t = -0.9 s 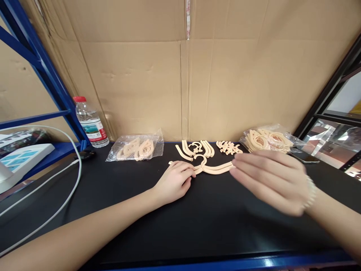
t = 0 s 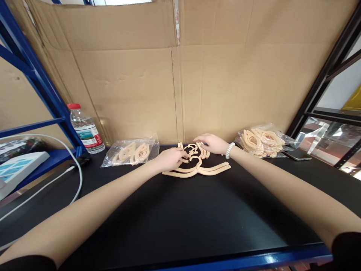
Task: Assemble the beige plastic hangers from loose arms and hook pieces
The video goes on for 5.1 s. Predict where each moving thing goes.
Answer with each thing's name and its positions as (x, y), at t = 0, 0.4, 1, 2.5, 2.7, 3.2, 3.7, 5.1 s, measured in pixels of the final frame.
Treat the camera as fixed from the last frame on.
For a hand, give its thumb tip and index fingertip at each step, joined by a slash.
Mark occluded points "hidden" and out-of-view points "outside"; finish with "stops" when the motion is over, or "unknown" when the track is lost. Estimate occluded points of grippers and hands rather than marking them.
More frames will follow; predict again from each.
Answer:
beige curved hanger arm: (184, 160) (183, 159) (179, 155) (174, 158) (174, 151) (169, 151) (172, 154) (178, 171)
beige hanger hook piece: (188, 150) (188, 149) (186, 150) (190, 143) (191, 139) (186, 126) (201, 142) (197, 159)
left hand: (180, 160)/(188, 159) (181, 158)/(185, 158) (179, 155)/(181, 157) (186, 159)/(186, 159) (185, 163)/(178, 158) (185, 161)/(179, 151) (189, 164)/(182, 162) (196, 178)/(187, 177)
right hand: (201, 145)/(193, 144) (190, 150)/(184, 150) (188, 151)/(187, 154) (196, 133)/(193, 136) (193, 135)/(190, 138) (195, 135)/(191, 135) (197, 153)/(199, 152) (197, 177)/(196, 175)

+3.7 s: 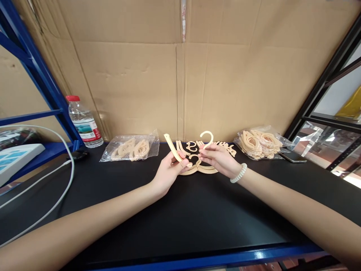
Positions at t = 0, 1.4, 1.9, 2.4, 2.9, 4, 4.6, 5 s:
beige curved hanger arm: (174, 151) (180, 167) (180, 170) (179, 169) (178, 159) (175, 162) stops
beige hanger hook piece: (208, 139) (204, 157) (203, 162) (204, 161) (199, 156) (195, 157) stops
beige curved hanger arm: (206, 149) (206, 149) (206, 149) (206, 149) (206, 149) (208, 150) (219, 135) (203, 146)
left hand: (191, 160)/(184, 159) (198, 175)/(188, 173) (198, 179)/(190, 177) (199, 178)/(189, 175) (195, 169)/(187, 167) (197, 169)/(188, 169) (197, 170)/(188, 170) (197, 171)/(191, 167)
right hand: (199, 151)/(201, 150) (199, 173)/(197, 172) (197, 178)/(198, 175) (196, 178)/(199, 175) (197, 167)/(195, 173) (212, 155)/(208, 158) (227, 133)/(226, 132) (208, 154)/(207, 154)

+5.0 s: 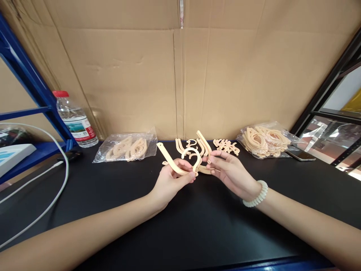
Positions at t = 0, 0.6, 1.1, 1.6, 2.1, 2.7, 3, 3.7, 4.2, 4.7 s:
beige curved hanger arm: (173, 164) (169, 164) (170, 165) (171, 166) (170, 166) (170, 166) (170, 164) (164, 157) (188, 179) (184, 178)
beige hanger hook piece: (194, 157) (190, 157) (191, 161) (191, 165) (190, 168) (189, 166) (189, 162) (191, 149) (210, 158) (204, 161)
beige curved hanger arm: (206, 146) (210, 157) (211, 155) (209, 156) (208, 156) (209, 159) (208, 161) (213, 166) (221, 177) (218, 176)
left hand: (198, 174)/(191, 170) (198, 173)/(194, 171) (199, 176)/(195, 174) (198, 179)/(195, 177) (199, 181)/(198, 179) (198, 179)/(194, 179) (198, 176)/(193, 176) (191, 164)/(182, 168) (182, 181)/(179, 182) (174, 174)/(171, 176)
right hand: (210, 155)/(210, 155) (200, 172)/(198, 165) (200, 173)/(198, 166) (199, 175)/(196, 169) (199, 177)/(195, 169) (197, 178)/(195, 173) (196, 179)/(194, 175) (210, 166)/(213, 163) (228, 176)/(231, 173) (225, 171)/(226, 170)

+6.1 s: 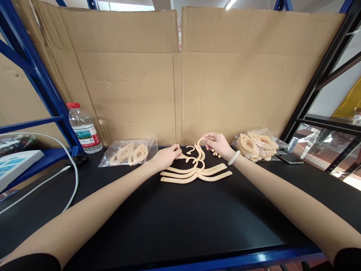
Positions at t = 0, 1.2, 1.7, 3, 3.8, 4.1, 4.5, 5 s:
beige curved hanger arm: (178, 151) (191, 168) (184, 169) (179, 170) (179, 169) (180, 169) (178, 169) (177, 169)
beige hanger hook piece: (200, 142) (207, 161) (199, 158) (202, 160) (202, 161) (202, 161) (202, 163) (212, 162)
left hand: (176, 156)/(180, 158) (200, 181)/(194, 170) (199, 177)/(196, 175) (192, 176)/(191, 175) (192, 176)/(189, 176) stops
right hand: (202, 139)/(201, 141) (204, 166)/(205, 158) (201, 167)/(200, 161) (198, 172)/(197, 176) (198, 174)/(195, 176) (198, 175)/(195, 177) (199, 174)/(199, 176) (201, 174)/(200, 169)

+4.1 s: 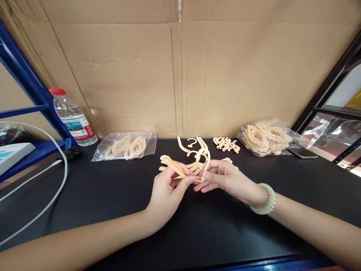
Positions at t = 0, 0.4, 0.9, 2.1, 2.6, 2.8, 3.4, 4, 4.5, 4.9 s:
beige curved hanger arm: (178, 168) (176, 168) (175, 167) (179, 170) (179, 170) (179, 170) (178, 166) (181, 163) (174, 162) (174, 161)
beige hanger hook piece: (206, 158) (207, 161) (220, 160) (208, 162) (211, 160) (209, 161) (208, 164) (195, 160) (189, 159) (189, 158)
left hand: (193, 176)/(189, 176) (193, 175)/(190, 175) (192, 173)/(188, 173) (195, 178)/(192, 178) (193, 176)/(190, 176) (194, 177)/(192, 178) (194, 174)/(188, 174) (203, 183)/(196, 177) (199, 178)/(196, 176) (199, 179)/(195, 175)
right hand: (200, 174)/(197, 175) (201, 172)/(201, 175) (204, 173)/(202, 166) (201, 180)/(200, 178) (203, 177)/(200, 177) (202, 179)/(199, 179) (198, 177)/(198, 180) (201, 167)/(201, 165) (198, 148)/(191, 146) (202, 146)/(196, 147)

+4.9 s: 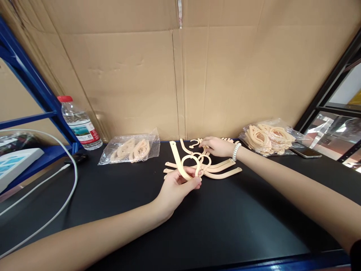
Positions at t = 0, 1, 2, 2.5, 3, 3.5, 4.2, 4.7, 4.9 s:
beige curved hanger arm: (179, 163) (178, 165) (179, 164) (179, 168) (179, 169) (180, 169) stops
beige hanger hook piece: (193, 160) (192, 161) (193, 161) (194, 165) (193, 168) (193, 170) stops
beige curved hanger arm: (206, 148) (206, 147) (211, 154) (220, 152) (214, 158) (212, 161) (210, 165) stops
left hand: (204, 180)/(200, 177) (203, 180)/(197, 177) (203, 181)/(200, 177) (205, 183)/(201, 178) (204, 181)/(199, 180) (205, 183)/(198, 182) stops
right hand: (205, 147)/(199, 149) (206, 149)/(205, 151) (210, 166)/(212, 165) (210, 166)/(210, 165) (204, 178)/(201, 174) (203, 179)/(199, 177) (200, 184)/(199, 180) stops

